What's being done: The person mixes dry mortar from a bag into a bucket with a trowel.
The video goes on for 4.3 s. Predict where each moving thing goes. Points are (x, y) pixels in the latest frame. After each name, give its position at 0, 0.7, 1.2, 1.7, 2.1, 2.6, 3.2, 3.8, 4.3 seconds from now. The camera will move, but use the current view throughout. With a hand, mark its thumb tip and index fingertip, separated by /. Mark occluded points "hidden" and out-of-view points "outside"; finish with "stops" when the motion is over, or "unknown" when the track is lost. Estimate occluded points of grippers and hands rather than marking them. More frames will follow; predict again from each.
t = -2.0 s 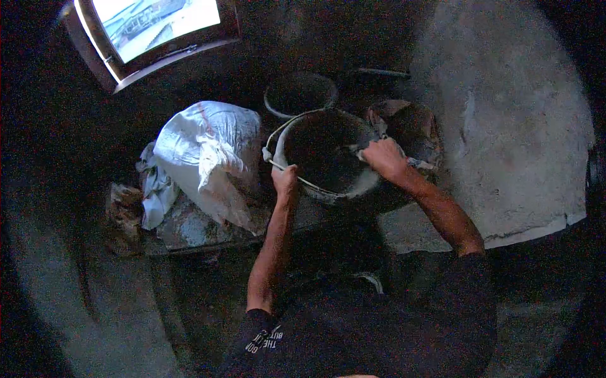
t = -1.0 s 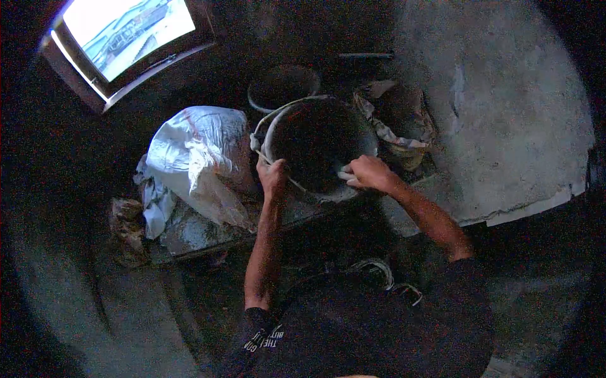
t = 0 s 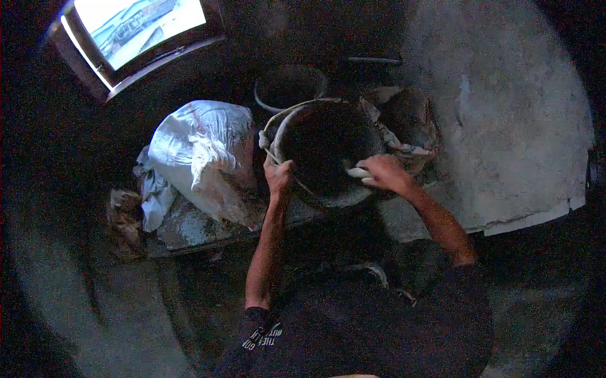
large gray bucket with handle: (328, 154) (311, 154) (315, 156) (337, 159) (348, 160) (343, 160) (345, 165) (339, 164) (333, 162)
pointed trowel with pale handle: (348, 169) (345, 169) (344, 161) (367, 168) (367, 176) (365, 169) (368, 178) (345, 183) (339, 177)
left hand: (290, 160)/(283, 147) (273, 168)/(266, 162) (280, 168)/(272, 162) (300, 159)/(296, 145) (315, 158)/(309, 143) (304, 163)/(301, 147) (307, 166)/(304, 150) (297, 166)/(293, 156) (290, 168)/(285, 157)
right hand: (368, 182)/(364, 171) (365, 201)/(369, 196) (361, 181)/(362, 163) (373, 174)/(378, 162) (372, 186)/(371, 176) (375, 180)/(376, 168) (376, 174)/(380, 170) (348, 186)/(360, 184) (349, 191)/(348, 178)

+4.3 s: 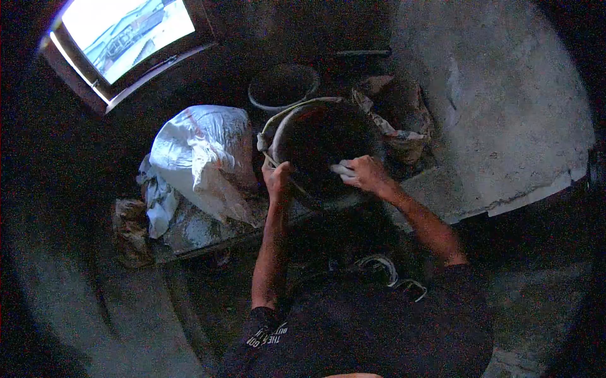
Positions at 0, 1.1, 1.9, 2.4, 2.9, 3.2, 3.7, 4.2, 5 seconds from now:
pointed trowel with pale handle: (334, 167) (343, 162) (343, 157) (354, 150) (350, 150) (354, 158) (340, 170) (342, 172) (351, 155)
left hand: (286, 162)/(281, 152) (284, 158)/(279, 146) (288, 156)/(282, 142) (289, 154)/(282, 142) (292, 155)/(286, 138) (292, 155)/(285, 139) (291, 154)/(284, 140) (283, 157)/(276, 143) (287, 157)/(279, 143)
right hand: (344, 179)/(343, 167) (346, 165)/(357, 154) (345, 153)/(347, 150) (361, 141)/(375, 132) (353, 154)/(364, 149) (353, 155)/(366, 154) (344, 166)/(350, 172) (346, 170)/(353, 166) (356, 152)/(358, 149)

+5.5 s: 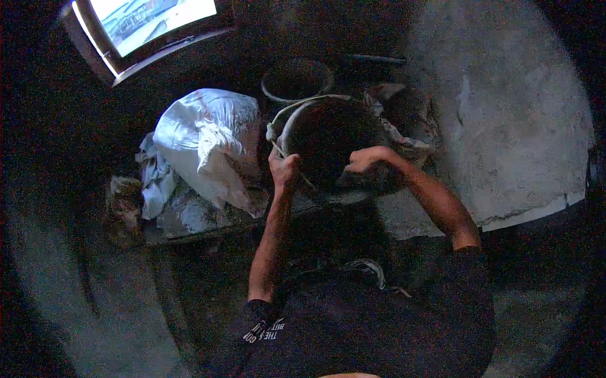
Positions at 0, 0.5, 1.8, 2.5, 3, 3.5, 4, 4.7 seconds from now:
large gray bucket with handle: (333, 149) (328, 149) (317, 141) stops
pointed trowel with pale handle: (345, 171) (334, 173) (358, 126) (357, 160) (359, 164) (373, 172) (380, 179) (370, 168)
left hand: (298, 154)/(290, 141) (292, 159)/(285, 146) (277, 143)/(266, 149) (290, 158)/(270, 152) (289, 161)/(272, 154) (287, 157)/(268, 151) stops
right hand: (350, 170)/(362, 168) (339, 171)/(343, 175) (374, 163)/(382, 153) (364, 196)/(372, 184) (370, 202)/(373, 194) (383, 194)/(389, 187) (378, 207)/(381, 208) (371, 197)/(373, 193)

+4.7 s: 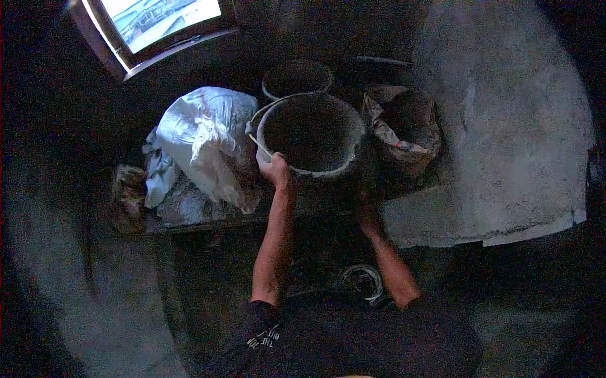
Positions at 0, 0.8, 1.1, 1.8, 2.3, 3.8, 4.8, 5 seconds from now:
large gray bucket with handle: (311, 138) (312, 138) (311, 138) (310, 138) (311, 137) (307, 138) (329, 146) (334, 147)
pointed trowel with pale handle: (366, 172) (351, 157) (362, 172) (366, 152) (362, 162) (406, 164) (384, 196) (374, 202)
left hand: (276, 152)/(261, 146) (277, 154)/(263, 145) (275, 156)/(262, 148) (275, 154)/(263, 146) (275, 154)/(265, 146) (271, 150)/(261, 140) (292, 146)/(287, 124) (296, 147)/(291, 125)
right hand: (365, 202)/(367, 197) (360, 195)/(361, 188) (359, 212)/(358, 198) (382, 186)/(369, 180) (374, 180)/(380, 191) (414, 179)/(414, 169) (398, 209)/(409, 212) (388, 215)/(397, 223)

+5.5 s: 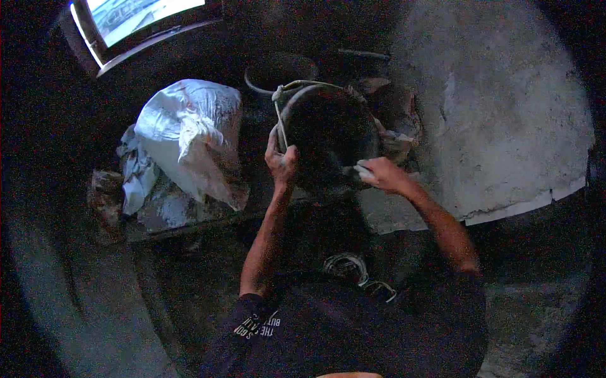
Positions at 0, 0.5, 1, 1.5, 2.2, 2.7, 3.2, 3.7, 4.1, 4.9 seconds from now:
large gray bucket with handle: (328, 140) (326, 141) (320, 139) (317, 139) (317, 140) (313, 138) (313, 139) (308, 141) stops
pointed trowel with pale handle: (347, 170) (353, 140) (340, 137) (339, 152) (327, 166) (338, 151) (328, 159) (311, 161) (325, 151) (318, 169)
left hand: (292, 147)/(282, 125) (291, 149)/(280, 126) (283, 150)/(271, 128) (280, 148)/(267, 128) (279, 145)/(269, 126) (274, 146)/(266, 126) (273, 146)/(264, 128) stops
right hand: (363, 176)/(361, 163) (366, 145)/(361, 130) (355, 139)/(355, 134) (351, 146)/(352, 145) (330, 159)/(330, 153) (356, 150)/(356, 143) (333, 152)/(334, 146) (320, 154)/(320, 144) (338, 153)/(336, 147) (315, 153)/(315, 152)

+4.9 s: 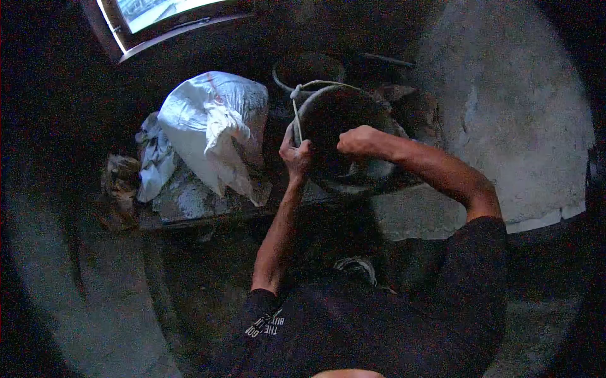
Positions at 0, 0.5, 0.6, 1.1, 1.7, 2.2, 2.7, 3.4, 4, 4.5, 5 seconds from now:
pointed trowel with pale handle: (352, 168) (356, 151) (359, 148) (358, 164) (375, 172) (374, 160) (353, 173) (359, 148) (339, 154) (361, 151) (361, 158)
right hand: (350, 151)/(350, 151) (373, 142)/(374, 135) (369, 127)/(369, 129) (355, 159)/(358, 159) (375, 148)/(369, 143) (372, 152)/(375, 151) (351, 159)/(352, 158) (363, 144)/(363, 140) (346, 150)/(347, 146) (374, 158)/(368, 146) (366, 154)/(366, 154)

